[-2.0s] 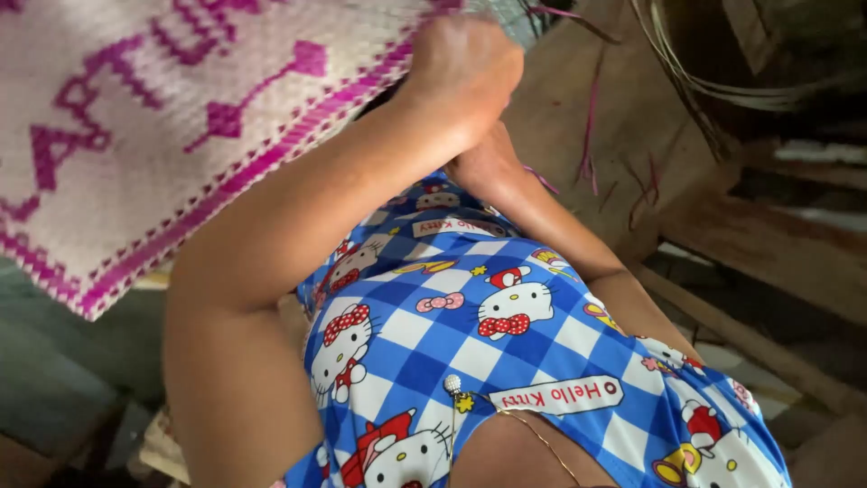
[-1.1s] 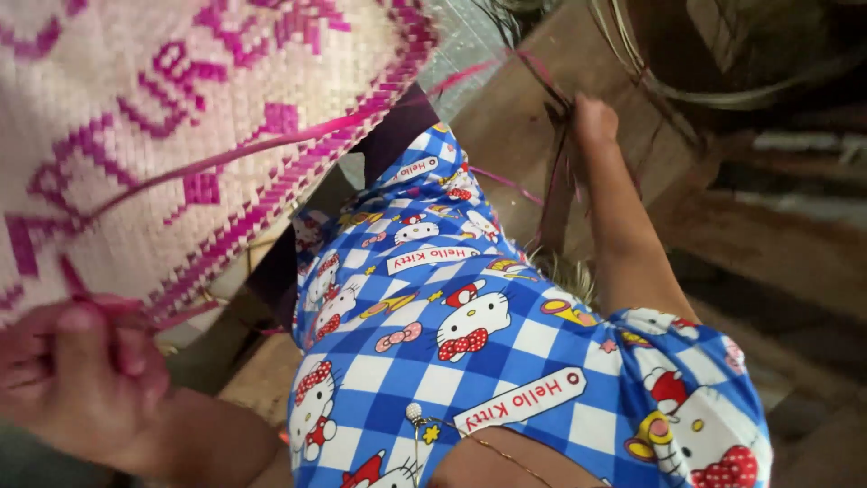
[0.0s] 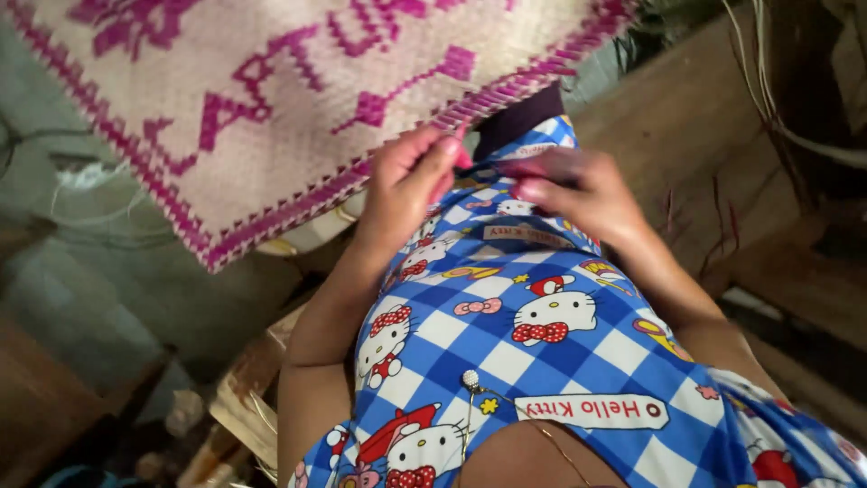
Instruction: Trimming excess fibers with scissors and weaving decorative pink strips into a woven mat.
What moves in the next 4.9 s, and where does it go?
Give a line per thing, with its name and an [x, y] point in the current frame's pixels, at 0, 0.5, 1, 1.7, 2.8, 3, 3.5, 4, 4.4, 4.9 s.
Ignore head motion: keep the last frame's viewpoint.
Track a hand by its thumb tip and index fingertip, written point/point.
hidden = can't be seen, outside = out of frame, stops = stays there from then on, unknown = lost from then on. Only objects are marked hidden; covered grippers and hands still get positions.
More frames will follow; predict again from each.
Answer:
pink fiber strip: [467, 163] [424, 163] [414, 142] [439, 107] [450, 91] [420, 104] [388, 166] [414, 130] [420, 177] [419, 154]
scissors with reddish handles: [549, 168] [536, 71] [426, 165] [495, 113] [551, 141] [693, 94] [617, 182] [603, 184] [582, 187] [524, 196]
thin metal needle: hidden hidden hidden [386, 88] hidden hidden [349, 135] hidden hidden hidden
left hand: [449, 143]/[464, 166] [313, 322]/[316, 340] [385, 131]/[375, 101] [451, 84]/[448, 77] [450, 91]/[448, 80] [421, 113]/[421, 105] [398, 126]/[390, 114] [414, 138]/[414, 129] [407, 145]/[396, 125] [414, 158]/[411, 150]
right hand: [521, 189]/[504, 167] [515, 25]/[518, 42] [397, 176]/[408, 185] [498, 83]/[499, 91] [563, 105]/[549, 144] [736, 52]/[715, 75] [615, 166]/[627, 170] [468, 145]/[461, 136] [430, 132]/[431, 120] [421, 163]/[422, 144]

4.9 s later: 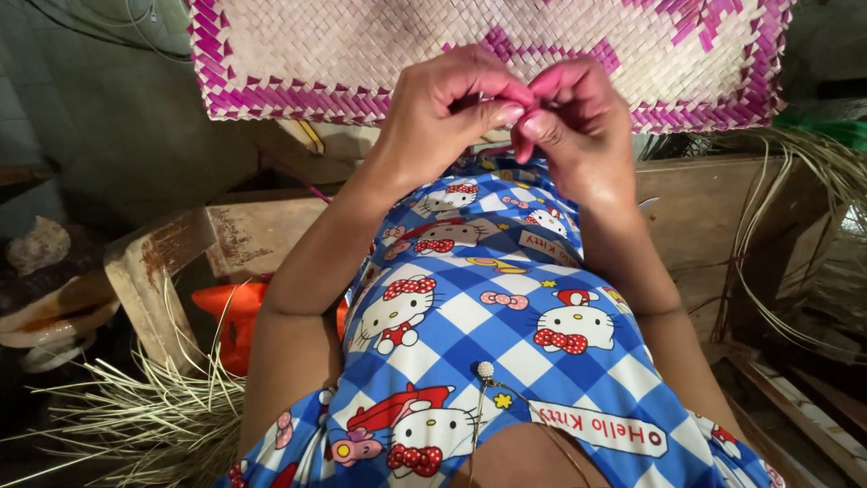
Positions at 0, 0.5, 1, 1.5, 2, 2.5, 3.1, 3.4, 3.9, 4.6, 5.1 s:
pink fiber strip: [528, 106] [536, 121] [531, 135] [528, 144] [512, 171] [502, 168] [517, 156] [542, 142] [548, 127] [551, 141] [545, 146]
left hand: [520, 108]/[525, 96] [529, 121]/[536, 105] [526, 131]/[530, 117] [519, 149]/[523, 134] [500, 170]/[499, 173] [490, 161]/[492, 159] [499, 152]/[489, 157] [518, 111]/[539, 108] [546, 109]/[556, 80] [550, 110]/[560, 89] [547, 114]/[556, 94]
right hand: [526, 117]/[534, 96] [534, 124]/[546, 121] [530, 138]/[545, 128] [528, 143]/[536, 146] [510, 176]/[508, 182] [505, 177]/[515, 162] [518, 165]/[521, 149] [586, 117]/[574, 130] [573, 88]/[568, 94] [578, 89]/[577, 100] [579, 90]/[577, 104]

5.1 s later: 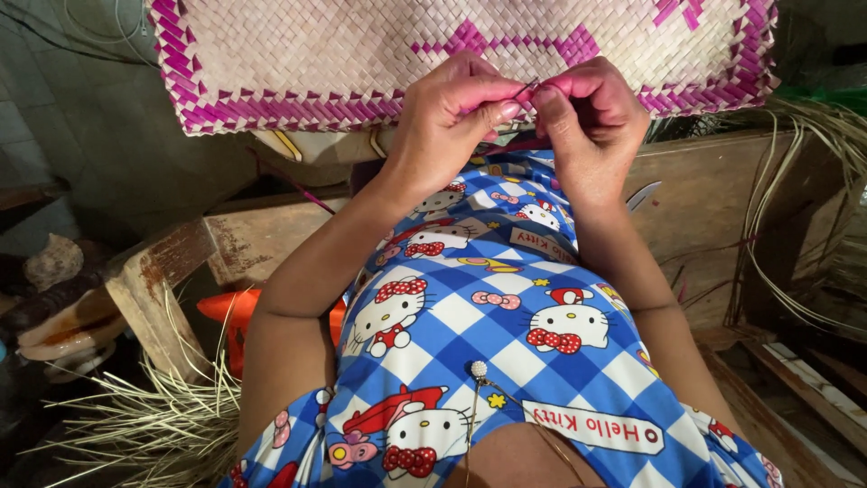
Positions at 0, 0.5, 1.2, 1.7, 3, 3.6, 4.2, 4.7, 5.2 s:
pink fiber strip: [518, 144] [512, 141] [517, 143] [520, 163] [539, 162] [530, 96] [504, 125] [530, 106] [469, 81]
left hand: [518, 109]/[525, 88] [503, 93]/[513, 78] [491, 96]/[516, 86] [485, 96]/[515, 88] [522, 134]/[528, 134] [486, 119]/[519, 96] [478, 125]/[504, 106] [471, 120]/[470, 121] [406, 113]/[410, 122]
right hand: [546, 83]/[546, 99] [551, 96]/[536, 94] [544, 96]/[541, 106] [540, 100]/[545, 116] [539, 108]/[535, 112] [536, 112]/[542, 115] [521, 127]/[518, 121] [600, 77]/[589, 91] [789, 71]/outside

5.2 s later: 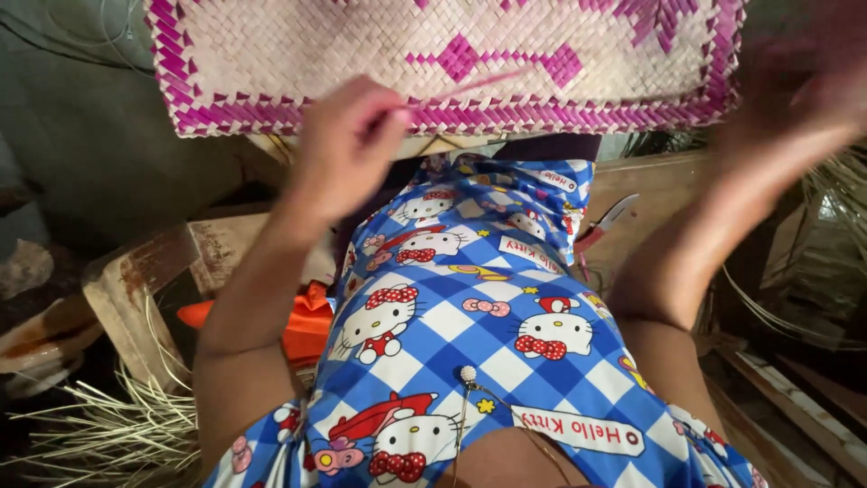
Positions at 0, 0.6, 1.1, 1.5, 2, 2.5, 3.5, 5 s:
pink fiber strip: [467, 87] [482, 125] [295, 31] [513, 90] [571, 51] [633, 41] [648, 43] [642, 43]
left hand: [406, 116]/[410, 125] [422, 168]/[426, 174] [288, 78]/[289, 80] [469, 142]/[468, 166] [438, 131]/[446, 124] [423, 98]/[437, 74] [501, 128]/[531, 57] [471, 127]/[489, 58]
right hand: [760, 84]/[799, 16] [537, 95]/[517, 102] unknown

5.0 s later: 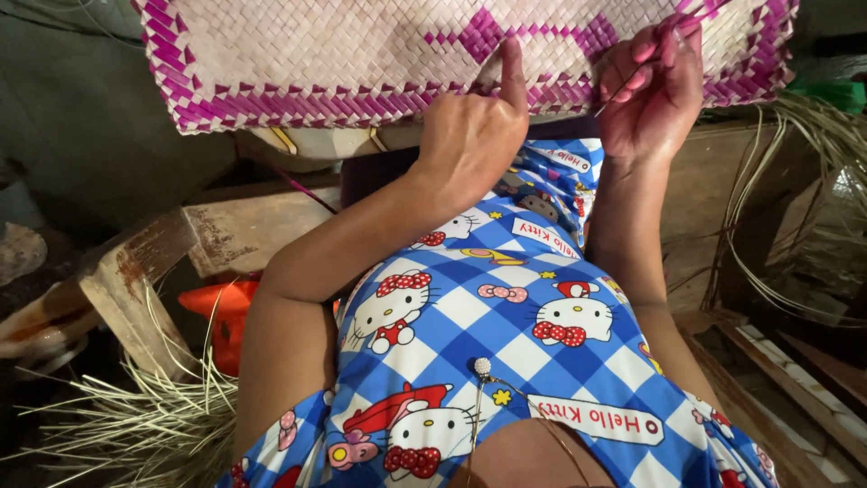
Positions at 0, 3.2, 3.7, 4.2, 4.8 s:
pink fiber strip: [688, 22] hidden hidden [417, 39] [397, 55]
cream and magenta woven mat: [474, 27] [474, 27] [474, 27] [474, 27] [456, 50]
thin metal needle: [612, 99] hidden [393, 59] [380, 84] hidden
left hand: [490, 116]/[512, 39] [411, 71]/[379, 64] [368, 75]/[362, 88] [383, 99]/[373, 85] [371, 82]/[380, 68]

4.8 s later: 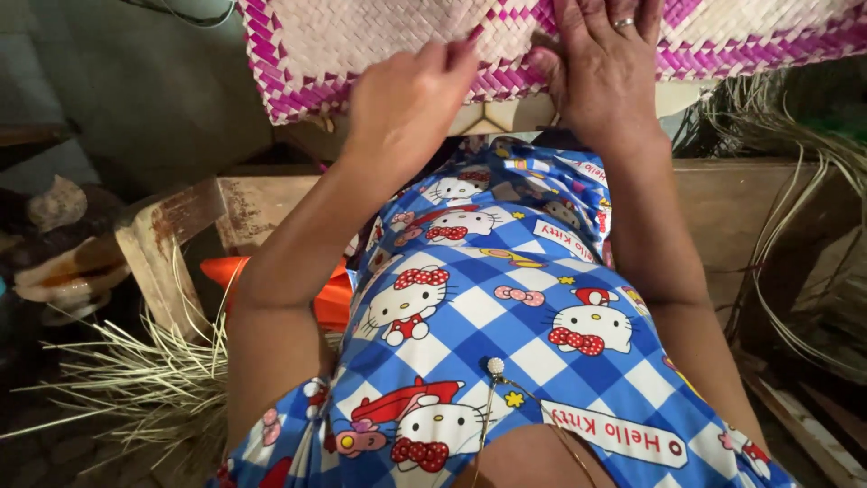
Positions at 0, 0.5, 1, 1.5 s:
pink fiber strip: [475, 34] [381, 169] [395, 192] hidden
cream and magenta woven mat: [535, 24] [539, 37] [524, 107] [535, 65]
left hand: [448, 63]/[459, 48] [245, 344]/[278, 313] [383, 279]/[395, 274] unknown
right hand: [528, 51]/outside [532, 50]/outside [494, 191]/[489, 189] [534, 99]/[521, 94]

